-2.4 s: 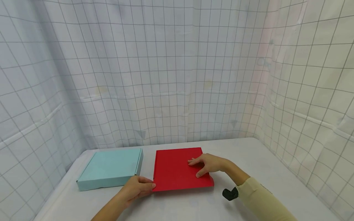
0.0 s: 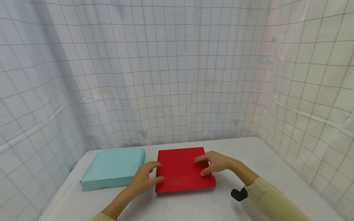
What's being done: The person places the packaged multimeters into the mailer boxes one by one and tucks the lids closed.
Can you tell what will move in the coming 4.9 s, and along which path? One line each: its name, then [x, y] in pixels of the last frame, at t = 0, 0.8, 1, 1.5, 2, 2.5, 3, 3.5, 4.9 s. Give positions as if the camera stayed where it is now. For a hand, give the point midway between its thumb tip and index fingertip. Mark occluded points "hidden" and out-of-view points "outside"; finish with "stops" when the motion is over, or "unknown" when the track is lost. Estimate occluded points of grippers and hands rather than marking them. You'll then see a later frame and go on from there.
right hand: [192, 168] [202, 169] [206, 170] [211, 177] [205, 180] [205, 180] [204, 181] stops

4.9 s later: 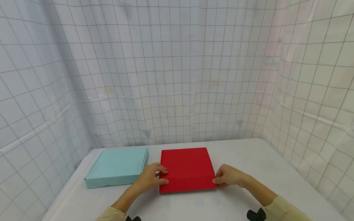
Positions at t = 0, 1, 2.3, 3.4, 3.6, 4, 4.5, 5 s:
red mailer box: [186, 170] [186, 169] [186, 169] [186, 168] [186, 168] [186, 167] [187, 167] [189, 163]
right hand: [208, 183] [204, 172] [203, 173] [203, 173] [203, 173] [203, 174] [203, 173] [206, 169]

